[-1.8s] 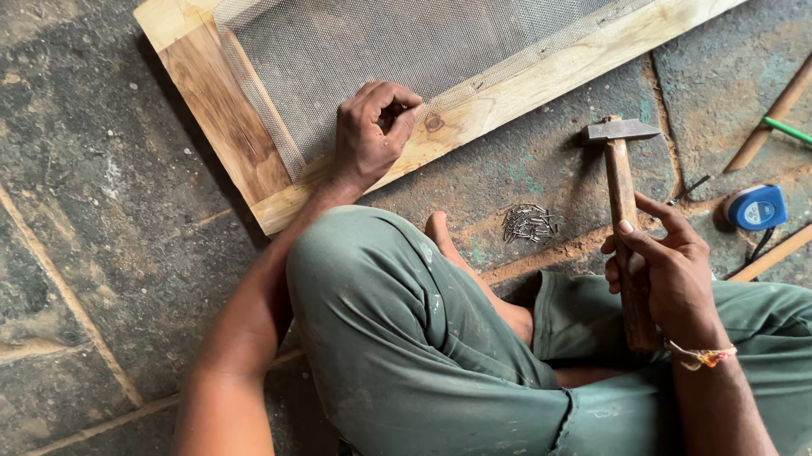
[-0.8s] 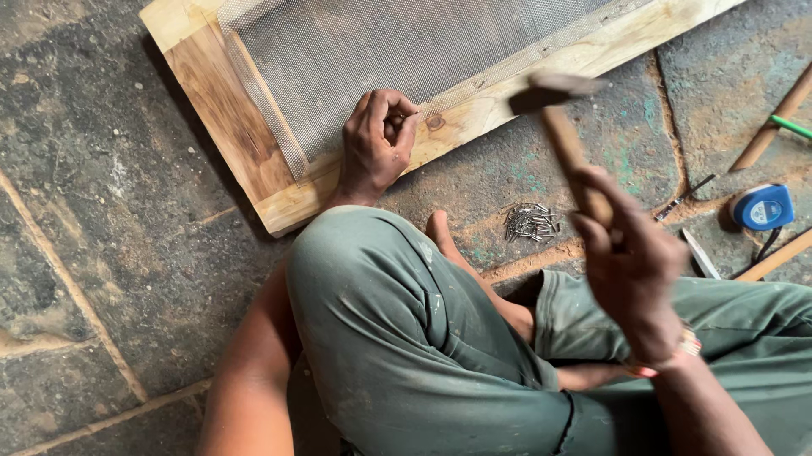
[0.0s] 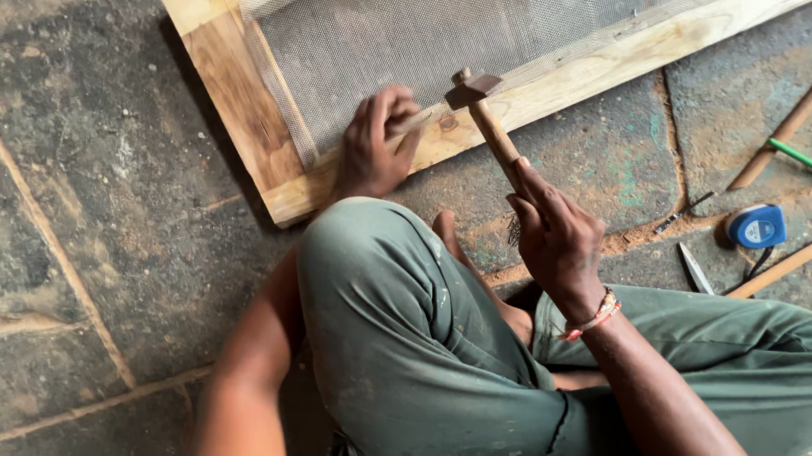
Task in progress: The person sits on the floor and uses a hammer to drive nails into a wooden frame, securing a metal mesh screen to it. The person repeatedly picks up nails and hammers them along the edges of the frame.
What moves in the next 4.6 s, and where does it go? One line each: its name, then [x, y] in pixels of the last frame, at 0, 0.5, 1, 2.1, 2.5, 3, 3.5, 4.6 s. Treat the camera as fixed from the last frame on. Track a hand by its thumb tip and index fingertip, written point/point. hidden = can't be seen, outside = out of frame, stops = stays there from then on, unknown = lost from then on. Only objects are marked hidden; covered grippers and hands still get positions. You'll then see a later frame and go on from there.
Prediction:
wooden-handled hammer: [502, 148] [487, 164] [466, 180] [438, 181] [437, 192] [552, 235] [666, 257] [666, 257]
wooden frame with mesh screen: [425, 57] [424, 69] [424, 69] [423, 74] [429, 76] [417, 81] [374, 92] [441, 93]
left hand: [420, 135]/[403, 106] [408, 186]/[392, 147] [408, 187]/[393, 147] [406, 184]/[390, 147] [409, 179]/[395, 142] [393, 181]/[374, 152] [254, 152]/[229, 153] [465, 227]/[446, 202]
right hand: [515, 196]/[519, 164] [513, 194]/[523, 169] [512, 196]/[516, 167] [498, 200]/[491, 170] [503, 192]/[493, 160] [577, 248]/[590, 209] [587, 239]/[586, 231] [548, 235]/[557, 237]

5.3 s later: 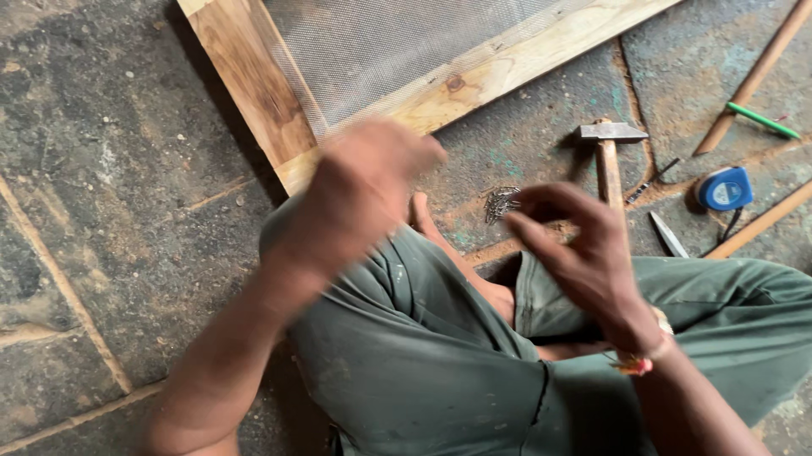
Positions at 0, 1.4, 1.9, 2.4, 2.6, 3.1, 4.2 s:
wooden-handled hammer: [610, 187] [615, 197] [604, 170] [441, 137] [446, 140] [444, 141] [444, 149]
left hand: [425, 156]/[431, 155] [392, 104]/[387, 105] [389, 107]/[385, 108] [384, 107]/[380, 104] [384, 108]/[381, 110] [324, 107]/[246, 67] [321, 110]/[248, 67]
right hand: [513, 221]/[520, 202] [586, 227]/[632, 195] [591, 215]/[611, 183] [466, 192]/[463, 149] [470, 193]/[465, 154] [466, 188]/[471, 148] [462, 197]/[468, 156]

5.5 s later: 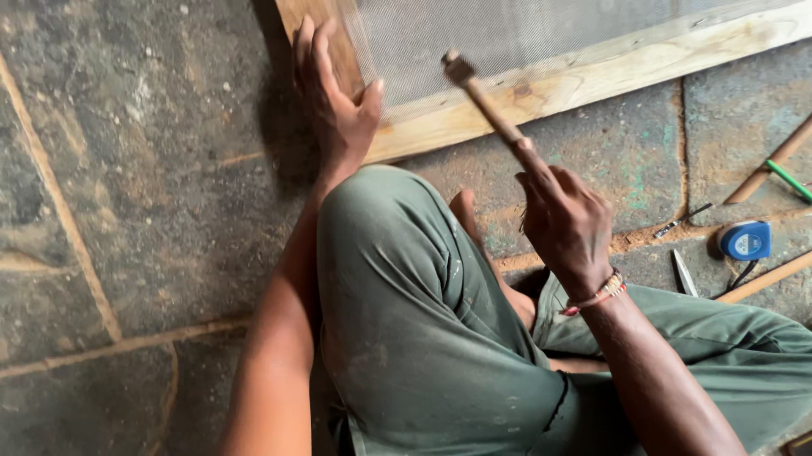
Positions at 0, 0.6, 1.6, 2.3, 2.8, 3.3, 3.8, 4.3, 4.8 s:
wooden-handled hammer: [501, 124] [632, 221] [643, 222] [643, 222] [643, 222] [643, 222] [637, 231] [640, 234] [642, 235]
wooden frame with mesh screen: [507, 44] [469, 46] [447, 52] [452, 27] [529, 21] stops
small metal nail: hidden hidden hidden hidden [595, 204] [619, 202] [404, 96] [393, 110] [389, 107]
left hand: [379, 73]/[330, 16] [377, 69]/[324, 9] [398, 73]/[331, 11] [382, 78]/[326, 33] [539, 206]/[538, 178] [605, 203]/[612, 187] [409, 96]/[407, 88] [393, 111]/[393, 105] [389, 110]/[391, 106]
right hand: [522, 175]/[525, 137] [634, 248]/[644, 217] [577, 209]/[580, 198] [565, 197]/[575, 198] [609, 215]/[599, 199] [622, 246]/[608, 228] [603, 262]/[655, 233] [603, 262]/[661, 234] [605, 262]/[665, 233]

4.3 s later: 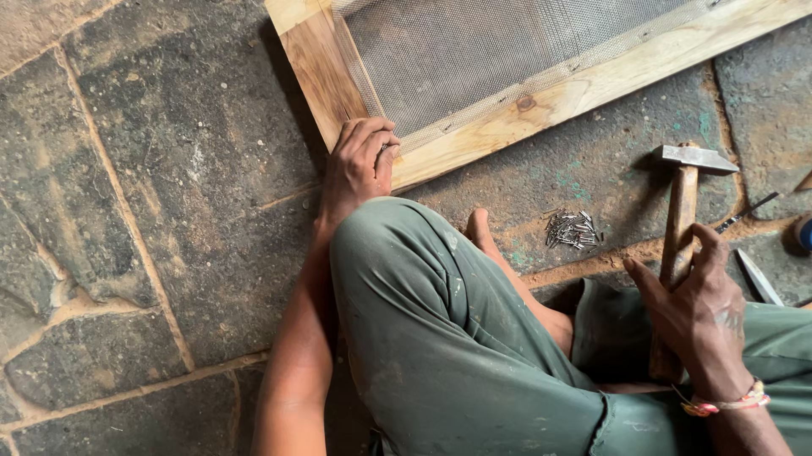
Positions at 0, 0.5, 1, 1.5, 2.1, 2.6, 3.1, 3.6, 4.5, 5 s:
wooden-handled hammer: [679, 234] [680, 235] [678, 235] [678, 237] [551, 195] [453, 175] [499, 170] [507, 154] [501, 150] [499, 152]
wooden frame with mesh screen: [501, 51] [501, 51] [501, 51] [501, 51] [501, 51] [501, 51] [483, 33] [520, 27] [522, 19] [525, 19]
left hand: [391, 147]/[391, 142] [389, 147]/[390, 142] [392, 151]/[392, 141] [394, 149]/[391, 144] [390, 151]/[386, 150] [389, 151]/[382, 148] [344, 111]/[310, 90] [429, 95]/[356, 46] [430, 96]/[362, 50] [430, 98]/[364, 54]
right hand: [632, 268]/[698, 234] [633, 268]/[701, 232] [633, 268]/[706, 233] [642, 262]/[657, 261] [556, 242]/[571, 193] [472, 213]/[467, 173] [515, 216]/[515, 177] [525, 205]/[531, 168] [525, 197]/[519, 167] [521, 202]/[514, 168]

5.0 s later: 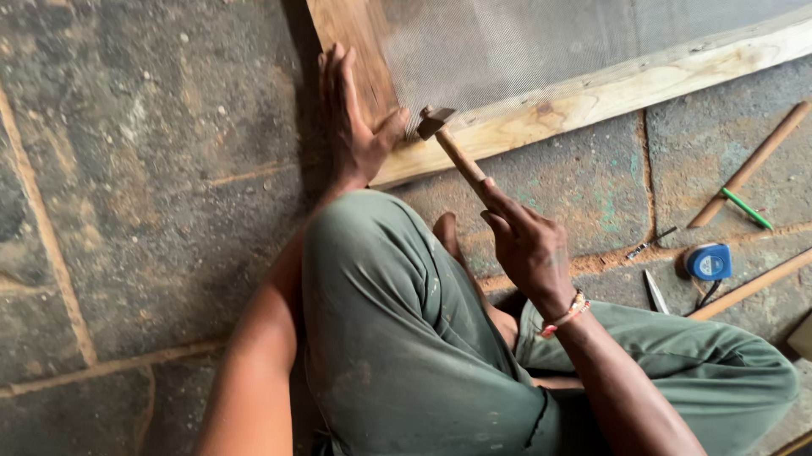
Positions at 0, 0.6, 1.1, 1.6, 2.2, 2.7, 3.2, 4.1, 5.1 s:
wooden-handled hammer: [469, 170] [478, 162] [481, 166] [498, 175] [619, 248] [611, 242] [594, 254] stops
wooden frame with mesh screen: [539, 51] [538, 46] [540, 52] [593, 17] outside [615, 1] [656, 3] [589, 12] outside
left hand: [406, 106]/[348, 45] [401, 94]/[348, 36] [396, 86]/[352, 36] [394, 87]/[353, 40] [473, 14]/outside outside outside outside [255, 87]/[215, 119]
right hand: [487, 219]/[486, 187] [488, 214]/[497, 181] [495, 209]/[495, 178] [506, 213]/[516, 174] [612, 271]/[612, 257] [596, 268]/[621, 259] [491, 168]/[498, 165] [432, 181]/[444, 168] [451, 68]/[480, 77]

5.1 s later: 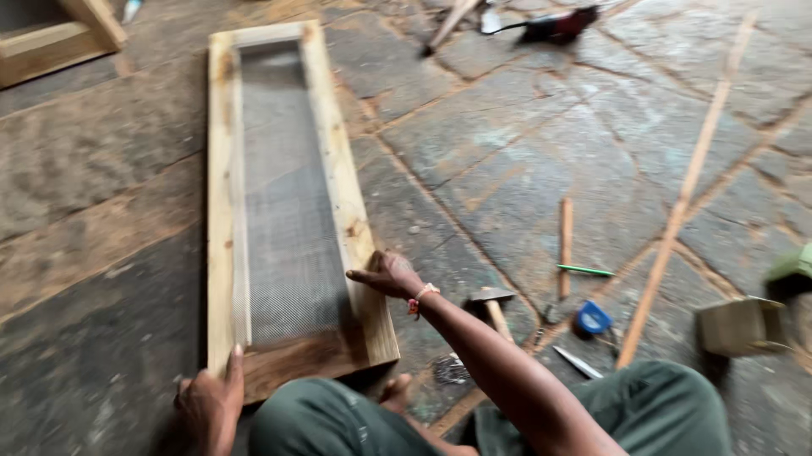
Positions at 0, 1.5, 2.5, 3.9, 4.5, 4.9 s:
wooden-handled hammer: [499, 320] [499, 320] [499, 320] [499, 320] [499, 320] [469, 277]
wooden frame with mesh screen: [287, 203] [391, 228] stops
small metal nail: hidden [457, 315] [427, 301] [392, 288] stops
left hand: [239, 352]/[216, 390] [458, 313]/[455, 303] [430, 297]/[430, 300] [390, 287]/[388, 291] stops
right hand: [350, 276]/[376, 269] [464, 327]/[460, 325] [472, 307]/[473, 286] [478, 305]/[479, 290] [487, 339]/[507, 321] [477, 314]/[474, 288]

